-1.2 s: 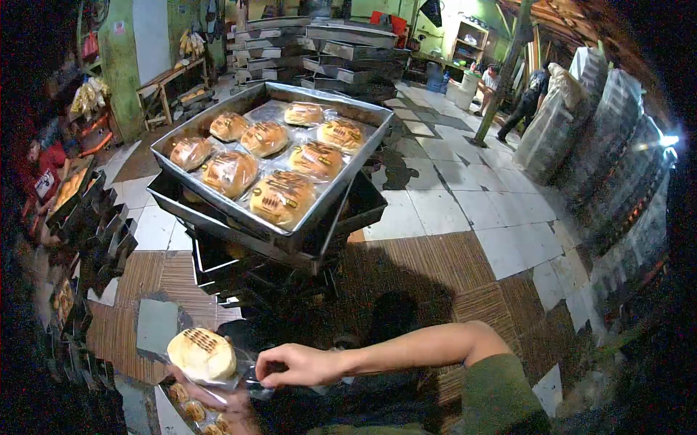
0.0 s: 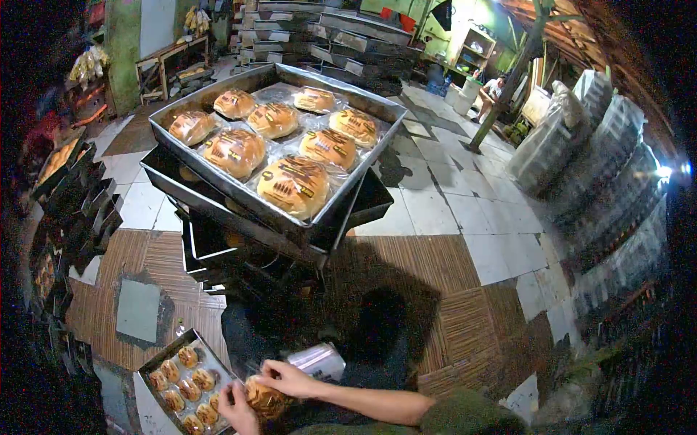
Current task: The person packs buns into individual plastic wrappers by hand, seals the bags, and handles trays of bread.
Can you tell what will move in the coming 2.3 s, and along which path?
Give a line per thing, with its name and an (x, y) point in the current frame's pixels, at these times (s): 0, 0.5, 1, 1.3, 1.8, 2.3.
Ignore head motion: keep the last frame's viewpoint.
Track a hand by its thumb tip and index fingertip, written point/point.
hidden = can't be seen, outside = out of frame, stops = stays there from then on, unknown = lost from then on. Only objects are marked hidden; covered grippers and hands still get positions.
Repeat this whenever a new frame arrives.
bun in clear plastic wrapper: (267, 397) (270, 412) (271, 406) (482, 173) (239, 90) (134, 392)
metal tray of wrapped buns: (278, 139) (278, 139) (278, 139) (278, 139) (274, 165) (201, 413)
left hand: (236, 389)/(235, 387) (228, 396)/(229, 394) (241, 411)/(247, 406) (190, 303)/(163, 275) (240, 247)/(184, 223) outside
right hand: (260, 382)/(268, 380) (265, 393)/(266, 390) (283, 423)/(276, 398) (474, 159)/(446, 129) (423, 147)/(429, 144) (269, 376)/(264, 372)

